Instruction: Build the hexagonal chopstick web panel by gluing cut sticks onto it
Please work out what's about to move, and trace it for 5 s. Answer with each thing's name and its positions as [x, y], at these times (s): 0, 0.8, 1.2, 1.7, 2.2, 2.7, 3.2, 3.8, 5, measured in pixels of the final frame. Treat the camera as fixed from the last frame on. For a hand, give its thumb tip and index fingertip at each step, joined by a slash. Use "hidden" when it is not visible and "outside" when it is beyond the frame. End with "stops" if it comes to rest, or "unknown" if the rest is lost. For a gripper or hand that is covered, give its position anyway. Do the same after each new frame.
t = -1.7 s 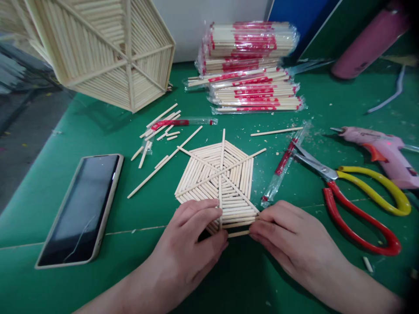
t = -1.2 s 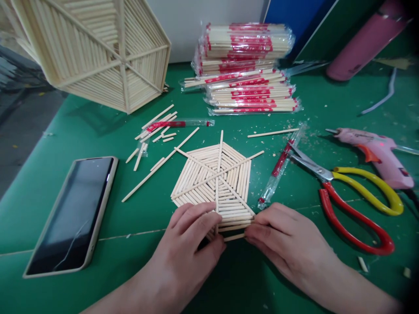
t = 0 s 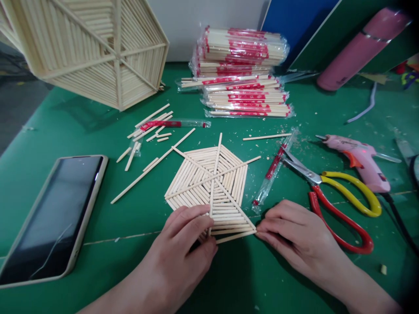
cut wooden stick: [234, 236] [236, 237] [237, 236] [233, 239] [235, 236] [222, 242] [222, 243] [222, 244] [235, 243]
left hand: [210, 236]/[220, 237] [212, 246]/[221, 242] [211, 245]/[222, 243] [203, 251]/[219, 249] [204, 250]/[219, 247] [206, 251]/[220, 244] [204, 251]/[220, 242] [203, 249]/[223, 240] [213, 252]/[216, 257]
right hand: [263, 233]/[256, 234] [263, 233]/[256, 234] [264, 233]/[256, 229] [265, 236]/[258, 238] [266, 236]/[259, 238] [229, 253]/[223, 256] [222, 242]/[222, 250] [239, 265]/[240, 276] unknown

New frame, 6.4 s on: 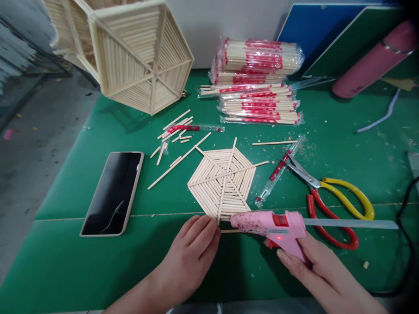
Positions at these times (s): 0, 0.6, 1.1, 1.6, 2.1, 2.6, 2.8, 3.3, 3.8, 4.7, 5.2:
pink hot glue gun: [278, 227] [275, 229] [275, 228] [274, 227] [274, 226] [274, 226] [276, 226] [276, 224] [328, 223] [325, 235] [322, 234]
right hand: [282, 257]/[270, 229] [279, 258]/[269, 234] [280, 258]/[269, 230] [279, 253]/[273, 247] [279, 253]/[273, 247] [279, 254]/[274, 247] [280, 254]/[272, 241] [279, 249]/[269, 236] [321, 257]/[310, 246] [323, 265]/[312, 249] [322, 264]/[312, 251]

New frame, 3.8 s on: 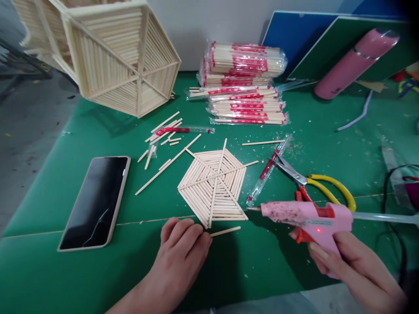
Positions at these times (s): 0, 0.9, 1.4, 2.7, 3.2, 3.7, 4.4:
pink hot glue gun: [314, 218] [313, 230] [311, 228] [311, 228] [310, 227] [311, 227] [329, 224]
right hand: [310, 252]/[300, 242] [312, 259]/[302, 245] [311, 259]/[301, 247] [309, 257]/[306, 255] [309, 258]/[304, 254] [310, 257]/[304, 251] [321, 254]/[311, 243]

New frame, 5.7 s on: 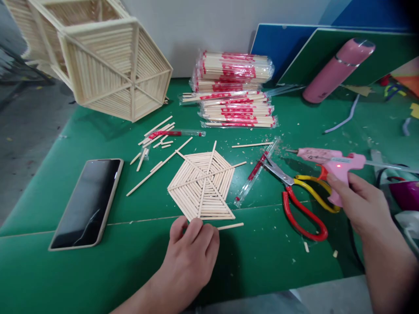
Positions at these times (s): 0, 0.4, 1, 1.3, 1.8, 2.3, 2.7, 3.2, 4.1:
pink hot glue gun: [334, 163] [318, 164] stops
cut wooden stick: [228, 227] [223, 226] [214, 230] [212, 228] [211, 228] [220, 227] [214, 230] [210, 229] [210, 225]
left hand: [213, 236]/[216, 236] [200, 233]/[201, 226] [196, 233]/[200, 223] stops

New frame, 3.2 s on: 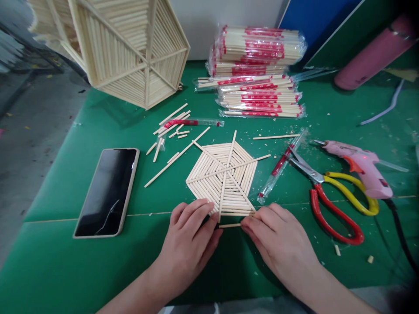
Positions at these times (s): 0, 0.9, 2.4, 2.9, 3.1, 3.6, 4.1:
cut wooden stick: [233, 225] [233, 221] [241, 218] stops
left hand: [217, 228]/[222, 218] [217, 226]/[221, 218] [226, 219]/[230, 222] stops
right hand: [248, 225]/[243, 226] [249, 221]/[243, 221] [261, 222]/[255, 214] [268, 221]/[263, 215] [268, 218]/[263, 221] stops

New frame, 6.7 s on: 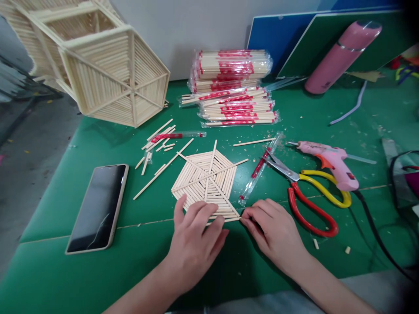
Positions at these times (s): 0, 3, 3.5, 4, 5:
cut wooden stick: [229, 220] hidden hidden hidden [220, 222]
red and yellow scissors: [296, 178] [302, 186] [298, 188] stops
right hand: [246, 218]/[245, 222] [325, 203]/[322, 191] [281, 214]/[275, 202] [244, 220]/[237, 216] [244, 222]/[236, 216]

